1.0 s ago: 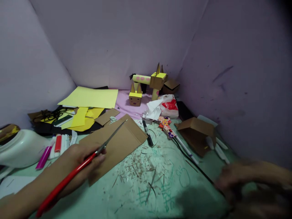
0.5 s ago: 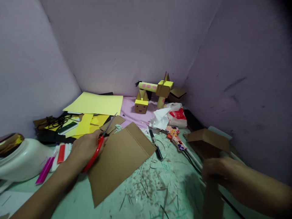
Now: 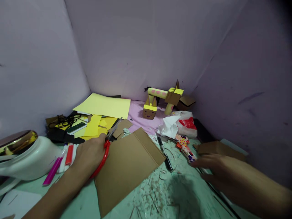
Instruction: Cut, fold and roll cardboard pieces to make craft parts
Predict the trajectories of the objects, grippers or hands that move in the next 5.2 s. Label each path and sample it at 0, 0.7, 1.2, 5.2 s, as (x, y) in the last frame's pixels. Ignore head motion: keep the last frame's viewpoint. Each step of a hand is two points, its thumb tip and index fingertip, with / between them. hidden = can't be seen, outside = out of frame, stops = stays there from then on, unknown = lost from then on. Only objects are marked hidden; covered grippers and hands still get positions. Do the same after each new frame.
red and yellow handled scissors: (107, 143) (101, 137) (101, 134) (101, 134)
cardboard sheet with green and white printed side: (127, 164) (143, 168) (167, 181) (143, 167)
left hand: (108, 141)/(104, 144) (102, 136)/(97, 133) (127, 184)/(146, 163) (141, 198)/(146, 202)
right hand: (202, 170)/(196, 163) (163, 144)/(162, 146) (198, 191)/(185, 185) (158, 194)/(153, 201)

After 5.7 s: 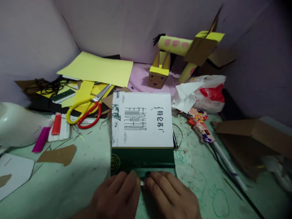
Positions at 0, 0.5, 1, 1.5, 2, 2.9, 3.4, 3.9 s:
cardboard sheet with green and white printed side: (143, 139) (142, 135) (142, 138) (142, 135) (142, 134) (142, 134) (144, 152) (144, 155)
left hand: (134, 184)/(140, 180) (130, 177)/(132, 181) (130, 172)/(131, 182) (131, 163)/(127, 173) (120, 162)/(120, 173) (128, 173)/(140, 164) (132, 191)/(136, 192) (135, 195)/(142, 197)
right hand: (156, 182)/(147, 180) (147, 166)/(148, 175) (163, 179)/(162, 179) (160, 164)/(163, 174) (160, 160)/(161, 166) (156, 172)/(146, 163) (162, 181)/(158, 189) (164, 186)/(156, 192)

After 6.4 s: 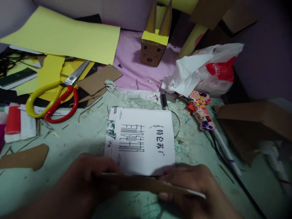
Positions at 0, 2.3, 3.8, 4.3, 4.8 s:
cardboard sheet with green and white printed side: (142, 158) (141, 156) (143, 167) (148, 155) (136, 198)
right hand: (164, 186)/(155, 191) (159, 182)/(151, 165) (163, 194)/(155, 184) (163, 185)/(156, 168) (159, 213)/(149, 205)

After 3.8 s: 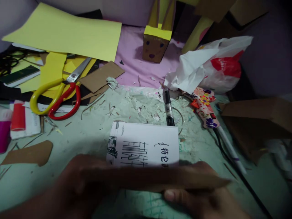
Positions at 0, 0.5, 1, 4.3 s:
cardboard sheet with green and white printed side: (145, 164) (150, 153) (139, 195) hidden
black marker pen: (168, 109) (168, 109) (168, 109) (237, 138)
left hand: (115, 186)/(121, 180) (120, 166)/(123, 168) unknown
right hand: (166, 191)/(158, 182) (166, 182)/(159, 166) (162, 210)/(152, 201) (259, 157)/(239, 143)

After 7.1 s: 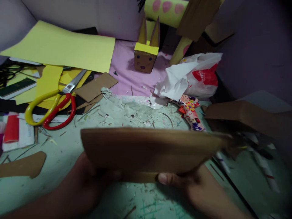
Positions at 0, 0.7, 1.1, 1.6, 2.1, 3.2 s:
cardboard sheet with green and white printed side: (146, 155) (142, 183) (138, 195) (140, 190) (141, 190) (144, 149)
right hand: (162, 172)/(156, 158) (173, 209)/(158, 192) (164, 186)/(154, 181) (161, 184)/(150, 183) (161, 181)/(155, 176) (157, 200)/(142, 188)

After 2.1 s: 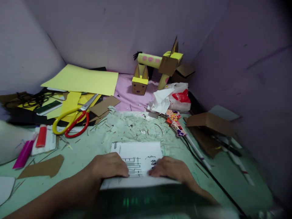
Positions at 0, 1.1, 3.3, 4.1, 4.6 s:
cardboard sheet with green and white printed side: (141, 181) (141, 147) (139, 129) (139, 141) (138, 142)
right hand: (156, 173)/(151, 170) (153, 188)/(140, 177) (145, 156)/(145, 164) (144, 184)/(137, 181) (145, 178)/(135, 177)

